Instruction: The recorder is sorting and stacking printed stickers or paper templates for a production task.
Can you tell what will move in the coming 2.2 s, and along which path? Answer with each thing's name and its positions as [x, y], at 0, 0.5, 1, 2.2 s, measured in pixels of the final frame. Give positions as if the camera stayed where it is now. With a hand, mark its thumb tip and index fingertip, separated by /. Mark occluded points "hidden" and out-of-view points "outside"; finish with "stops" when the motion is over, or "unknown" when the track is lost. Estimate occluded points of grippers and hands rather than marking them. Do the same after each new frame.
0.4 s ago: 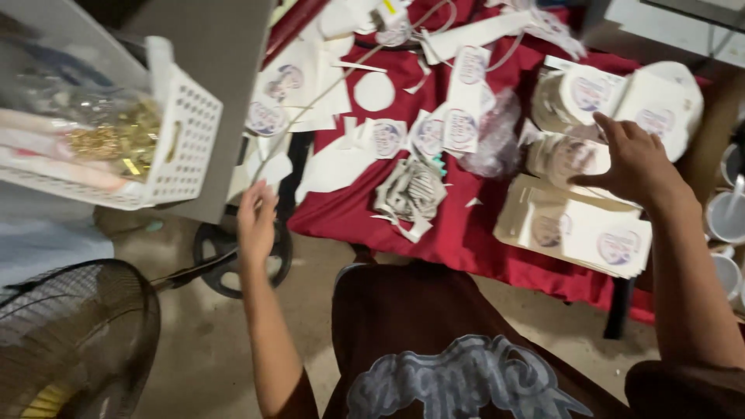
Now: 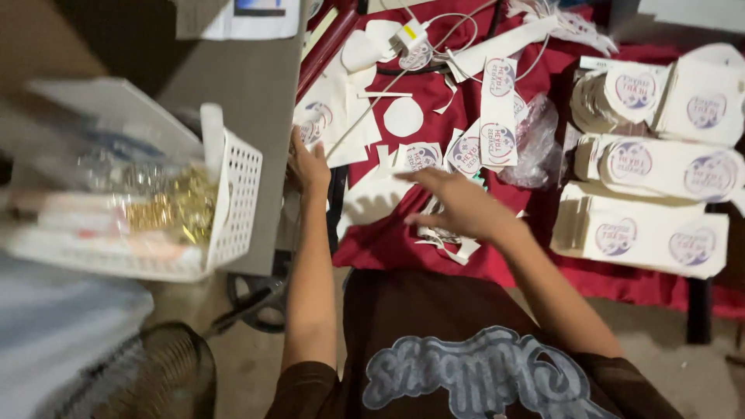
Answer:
white printed logo paper cutout: [312, 121] [299, 111] [369, 136] [521, 218]
left hand: [321, 143]/[294, 126] [286, 124]/[280, 118] [362, 171]/[376, 160] [486, 200]/[493, 188]
right hand: [410, 224]/[399, 173] [431, 196]/[430, 163] [388, 154]/[393, 119] [521, 234]/[546, 180]

